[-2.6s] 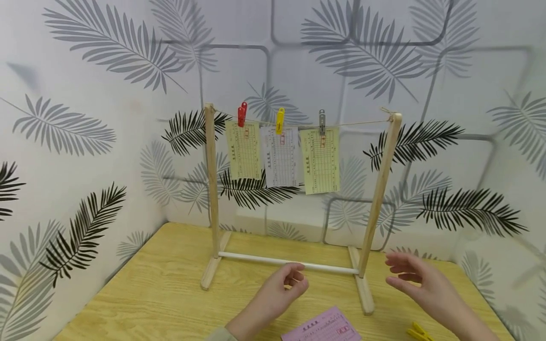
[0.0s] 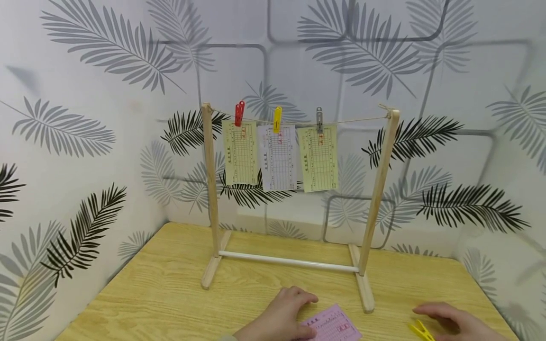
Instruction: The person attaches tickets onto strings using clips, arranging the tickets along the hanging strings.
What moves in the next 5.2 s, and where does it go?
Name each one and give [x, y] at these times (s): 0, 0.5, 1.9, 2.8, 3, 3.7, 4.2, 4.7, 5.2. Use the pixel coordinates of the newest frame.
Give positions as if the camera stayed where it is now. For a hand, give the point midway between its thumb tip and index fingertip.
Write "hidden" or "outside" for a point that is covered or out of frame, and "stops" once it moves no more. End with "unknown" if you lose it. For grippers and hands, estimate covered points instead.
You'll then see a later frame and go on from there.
pink paper ticket: [326, 328] [322, 324] [316, 324] [301, 298] [300, 301] [296, 297] [300, 293] [308, 279] [317, 263]
yellow plastic clip: [421, 331] [424, 330] [420, 328] [422, 317] [422, 315] [421, 315] [421, 304] [423, 282] [426, 254]
left hand: [315, 306] [312, 307] [307, 310] [296, 269] [294, 273] [287, 279] [288, 276] [296, 262] [303, 250]
right hand: [411, 309] [405, 308] [412, 310] [414, 303] [413, 302] [412, 303] [413, 291] [417, 266] [419, 242]

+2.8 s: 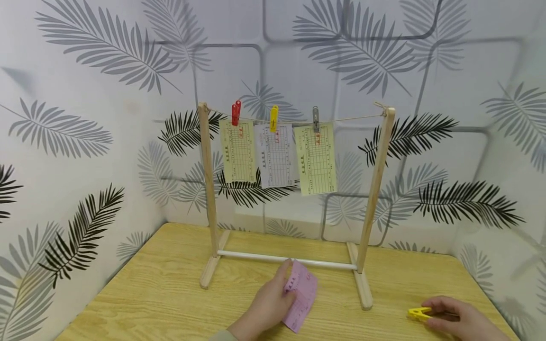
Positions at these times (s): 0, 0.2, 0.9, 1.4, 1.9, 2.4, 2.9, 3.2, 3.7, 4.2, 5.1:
pink paper ticket: [299, 296] [298, 298] [295, 295] [298, 291] [306, 277] [315, 260] [323, 238] [332, 224] [336, 208] [338, 195] [346, 179]
yellow plastic clip: [420, 313] [419, 311] [419, 311] [418, 301] [420, 278] [423, 251] [415, 217] [409, 194] [398, 166] [388, 136] [371, 109]
left hand: [294, 268] [292, 271] [286, 278] [286, 274] [294, 261] [301, 248] [309, 229] [316, 217] [319, 202] [321, 192] [328, 178]
right hand: [411, 300] [410, 299] [410, 299] [411, 288] [414, 263] [416, 238] [410, 209] [403, 187] [392, 161] [383, 134] [365, 108]

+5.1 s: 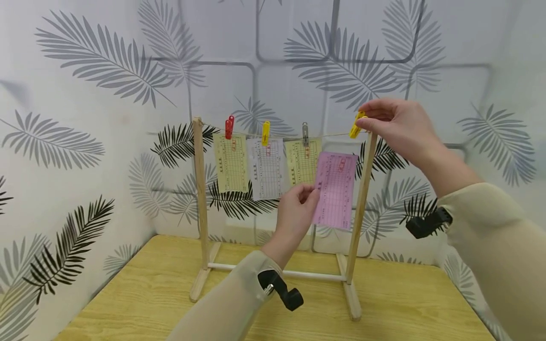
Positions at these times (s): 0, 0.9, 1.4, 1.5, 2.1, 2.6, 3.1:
pink paper ticket: [334, 190] [339, 180] [340, 177] stops
yellow plastic clip: [357, 125] [348, 122] [348, 126] [348, 128] [348, 132] stops
left hand: [318, 189] [322, 180] [323, 177] stops
right hand: [351, 124] [342, 119] [341, 122] [341, 123] [340, 126] stops

